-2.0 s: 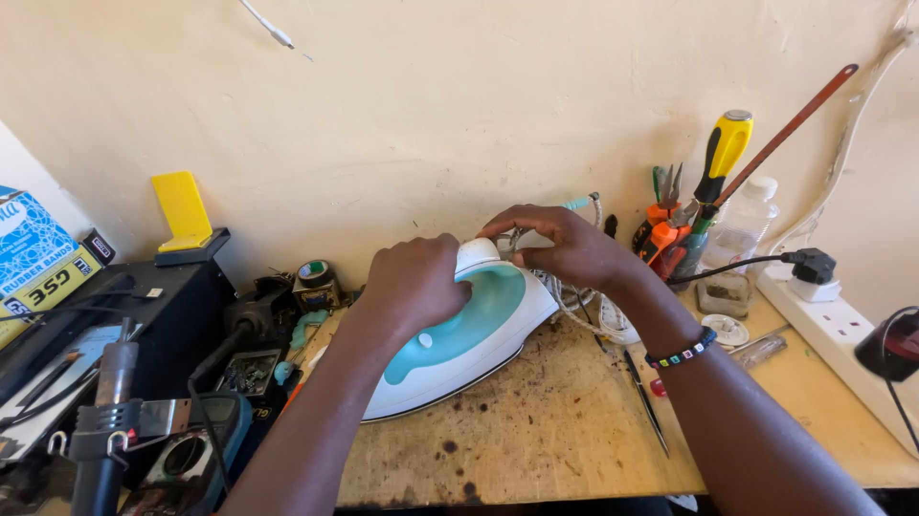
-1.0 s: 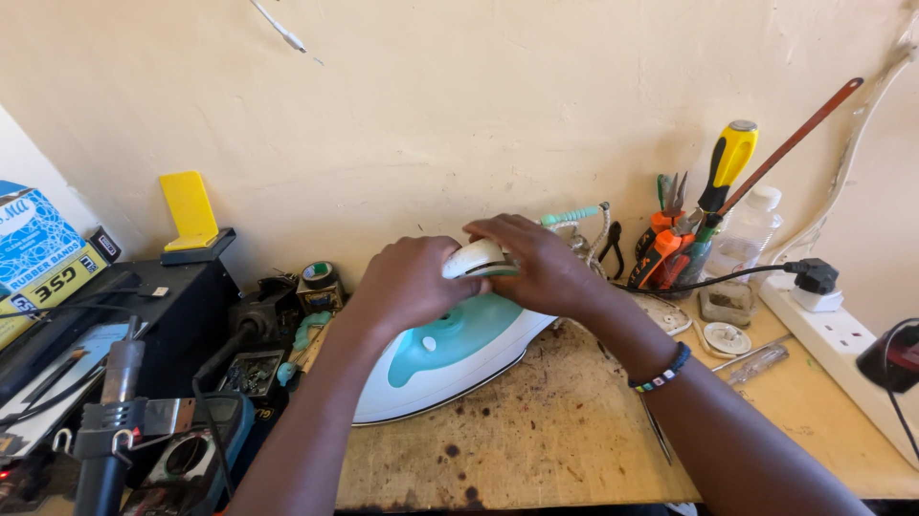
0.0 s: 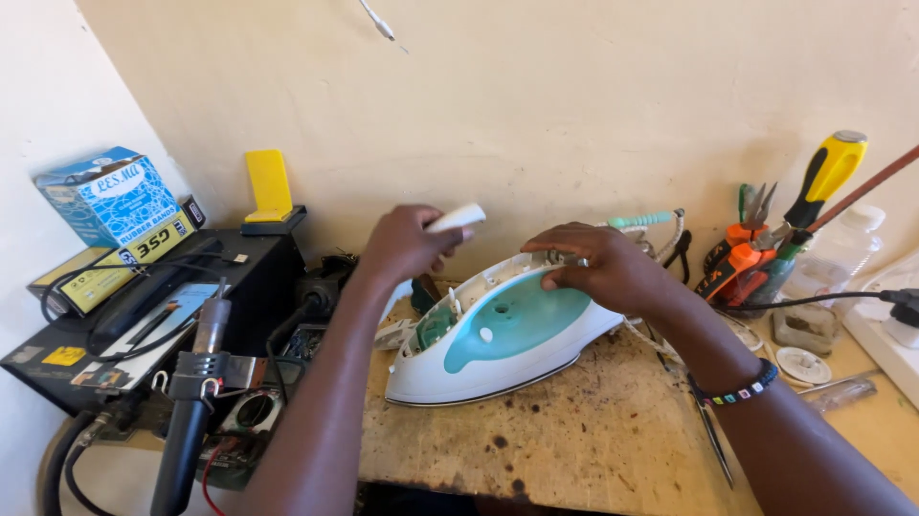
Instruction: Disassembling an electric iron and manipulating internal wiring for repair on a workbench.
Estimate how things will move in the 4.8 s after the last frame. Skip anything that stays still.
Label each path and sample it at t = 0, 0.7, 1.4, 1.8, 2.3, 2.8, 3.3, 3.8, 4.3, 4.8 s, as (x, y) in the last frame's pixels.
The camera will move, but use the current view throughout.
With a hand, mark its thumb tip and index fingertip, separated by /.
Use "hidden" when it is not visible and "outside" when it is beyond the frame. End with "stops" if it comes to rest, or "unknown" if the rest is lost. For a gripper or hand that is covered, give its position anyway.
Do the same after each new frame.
white and teal electric iron: (505, 327) (507, 333) (497, 339) (484, 345) (497, 349) (497, 349) (497, 349) (497, 349) (497, 349) (515, 349)
white plastic handle cover: (415, 248) hidden hidden hidden hidden hidden (509, 293) stops
braided power cord with teal sleeve: (639, 221) (639, 221) (654, 234) (647, 263) (647, 263) (659, 254) (688, 246) (656, 266) (635, 242) (631, 245)
thin black-sleeved wire: (560, 259) (611, 271) (664, 283) (645, 282) (620, 280) (594, 278) (602, 279) hidden hidden hidden
left hand: (462, 235)/(456, 234) (506, 236)/(508, 244) (517, 301)/(528, 267) (491, 320)/(513, 283) (548, 299)/(549, 262) (580, 288)/(590, 275) (593, 283)/(601, 270) (588, 296)/(614, 275) (618, 302)/(576, 246) (624, 307)/(592, 316)
right hand: (541, 285)/(528, 249) (632, 295)/(622, 272) (654, 298)/(643, 296) (647, 317)/(609, 300) (615, 330)/(595, 320) (634, 320)/(616, 320) (630, 303)/(615, 315) (624, 311)/(614, 321) (629, 272)/(614, 276) (630, 272)/(607, 256)

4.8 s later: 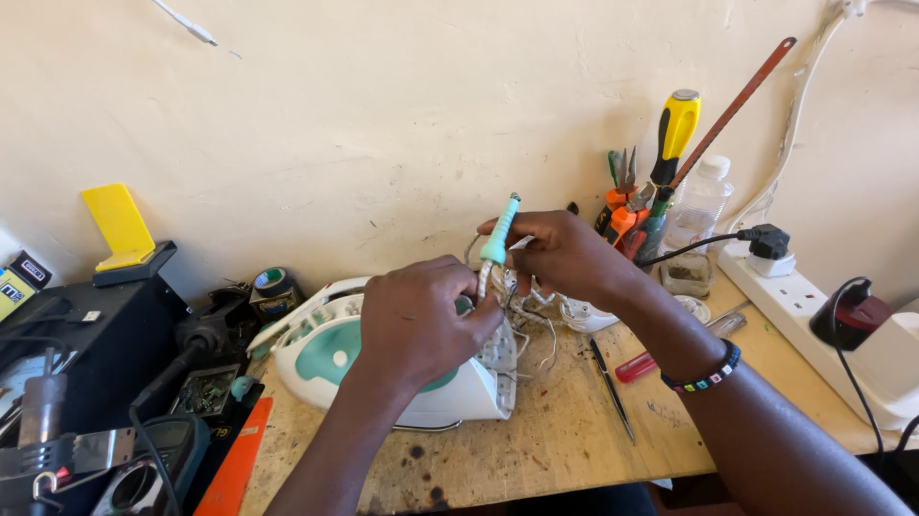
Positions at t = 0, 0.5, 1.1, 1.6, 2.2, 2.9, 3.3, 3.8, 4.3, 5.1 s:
braided power cord with teal sleeve: (501, 231) (515, 269) (511, 247) (516, 243) (515, 241) (523, 245) (529, 260) (518, 242) (512, 264) (531, 278)
thin black-sleeved wire: hidden hidden hidden hidden (474, 268) (440, 265) (445, 259) (479, 243) (483, 253) (486, 282)
left hand: (499, 295)/(473, 309) (457, 272)/(462, 307) (458, 276)/(467, 284) (451, 268)/(458, 257) (465, 278)/(480, 259) (430, 246)/(436, 227) (440, 240)/(440, 223) (473, 232)/(473, 215) (476, 236)/(474, 220) (485, 243)/(488, 236)
right hand: (509, 257)/(487, 244) (529, 335)/(504, 326) (509, 305)/(500, 306) (509, 300)/(503, 291) (504, 286)/(481, 255) (512, 282)/(491, 260) (518, 316)/(491, 289) (486, 306)/(482, 267) (488, 322)/(495, 323) (499, 377)/(511, 357)

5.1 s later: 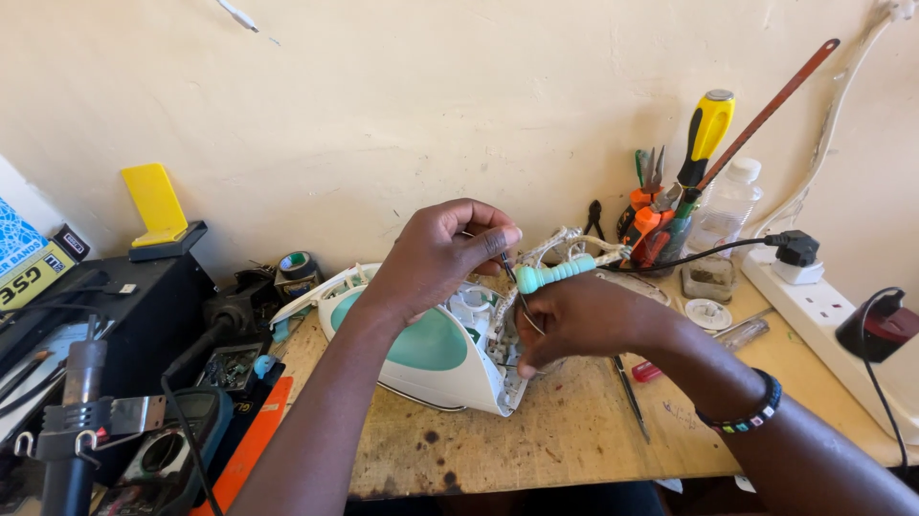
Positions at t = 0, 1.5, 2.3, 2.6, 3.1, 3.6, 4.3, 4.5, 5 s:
braided power cord with teal sleeve: (554, 272) (556, 279) (551, 292) (555, 290) (556, 291) (560, 292) (560, 286) stops
thin black-sleeved wire: (510, 274) (505, 281) (426, 271) (422, 278) (418, 280) (420, 284) stops
left hand: (513, 234)/(514, 228) (501, 233)/(511, 253) (408, 264)/(408, 240) (390, 271)/(396, 258) (384, 275)/(393, 261) (379, 275)/(398, 269) (383, 273)/(399, 269) (389, 284)/(401, 280) (384, 280)/(396, 268)
right hand: (518, 368)/(530, 349) (526, 320)/(533, 321) (485, 306)/(473, 298) (494, 309)/(475, 297) (494, 300)/(475, 292) (498, 294)/(481, 292) (493, 283)/(480, 284) stops

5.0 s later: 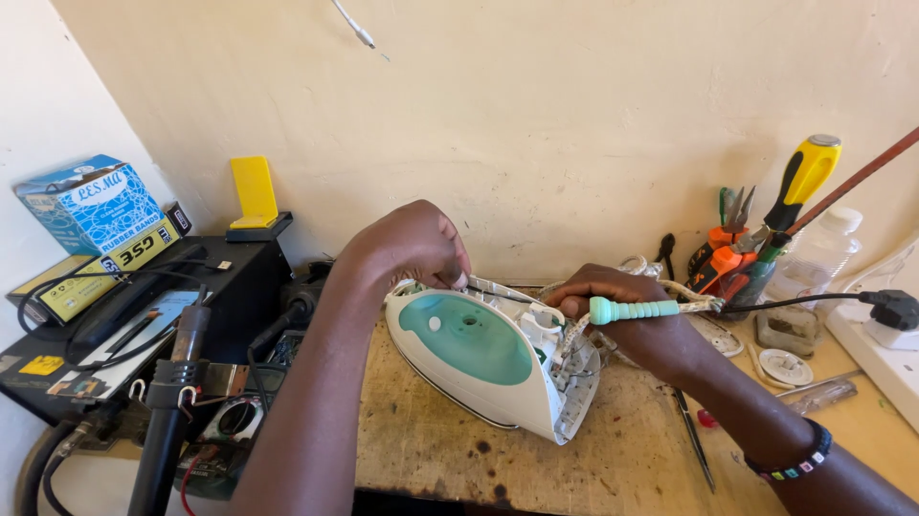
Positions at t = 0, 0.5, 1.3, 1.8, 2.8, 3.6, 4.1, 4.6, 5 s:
white and teal electric iron: (490, 353) (494, 333) stops
braided power cord with teal sleeve: (633, 310) (642, 278) (641, 279) (641, 284) (635, 277) (636, 277) (641, 290) (665, 259) (646, 283)
thin black-sleeved wire: (495, 294) (505, 275) (504, 276) (507, 277) (505, 276) (507, 274) (514, 275) (512, 272) (505, 271)
left hand: (456, 283)/(468, 274) (463, 265)/(474, 255) (465, 265)/(476, 258) (467, 262)/(480, 264) (476, 264)/(481, 256) (472, 260)/(481, 257) (474, 266)/(470, 260) (480, 265)/(480, 274) (469, 261)/(469, 279)
right hand: (562, 300)/(548, 299) (576, 276)/(563, 274) (577, 281)/(564, 278) (574, 282)/(564, 275) (566, 281)/(553, 277) (561, 280)/(549, 279) (583, 285)/(566, 252) (628, 300)/(620, 277) (634, 393)/(635, 412)

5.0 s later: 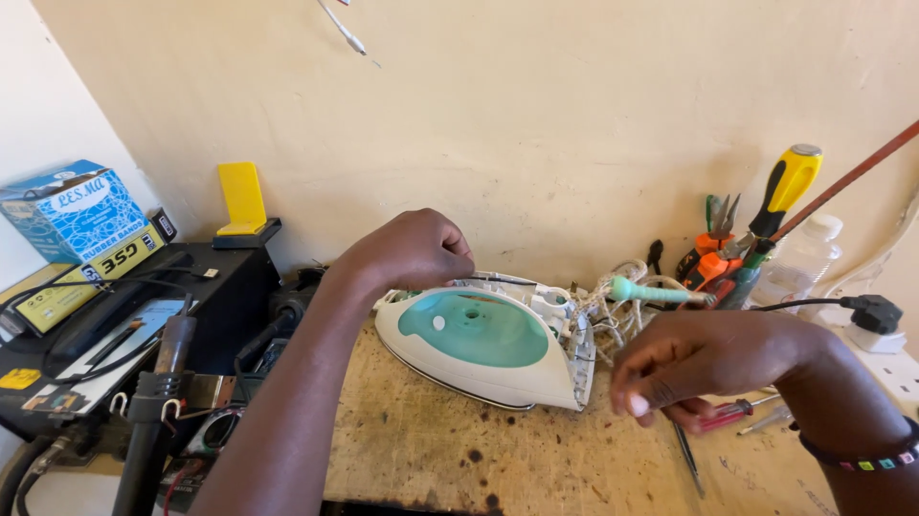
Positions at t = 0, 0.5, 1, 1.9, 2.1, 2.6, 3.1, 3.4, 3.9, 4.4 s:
thin black-sleeved wire: (498, 281) (506, 272) (503, 272) (490, 272) (487, 272) (502, 249) (495, 257) (491, 264) (473, 269) (466, 278)
left hand: (462, 271)/(463, 289) (470, 255)/(470, 263) (466, 255)/(469, 260) (461, 259)/(474, 255) (466, 278)/(471, 262) (483, 241)/(487, 235) (473, 254)/(475, 243) (471, 260)/(474, 248) (455, 267)/(460, 258) (447, 270)/(454, 267)
right hand: (628, 403)/(630, 422) (573, 287)/(561, 290) (567, 285)/(553, 292) (518, 267)/(529, 279) (519, 267)/(521, 277) (522, 270)/(519, 277) (534, 273)/(518, 273) (515, 274)/(501, 272) (495, 269)/(488, 275) (489, 270)/(488, 273)

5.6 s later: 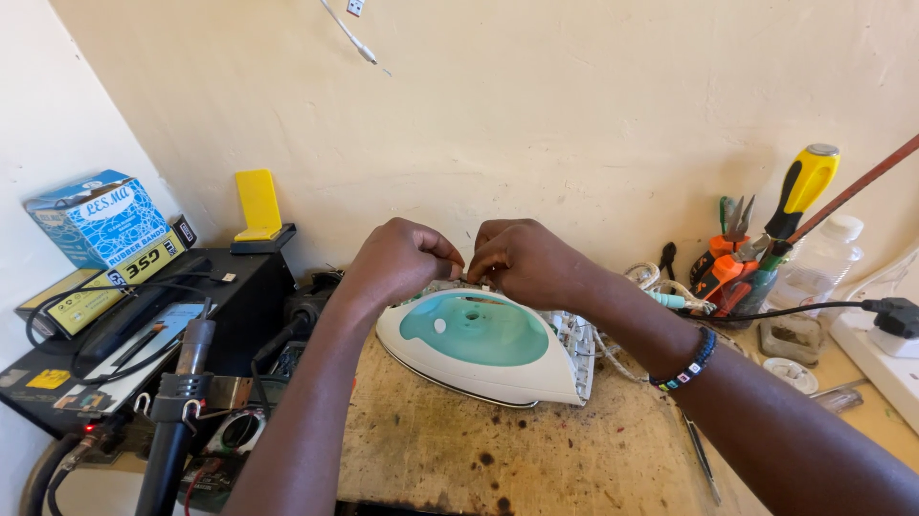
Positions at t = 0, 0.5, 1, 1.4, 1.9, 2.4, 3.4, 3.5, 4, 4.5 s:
left hand: (458, 273)/(463, 266) (456, 270)/(464, 265) (452, 271)/(464, 265) (451, 271)/(462, 267) (455, 273)/(461, 266) (448, 273)/(455, 265) (442, 269)/(457, 270) (436, 273)/(458, 271) (448, 276)/(453, 271) (449, 274)/(455, 267)

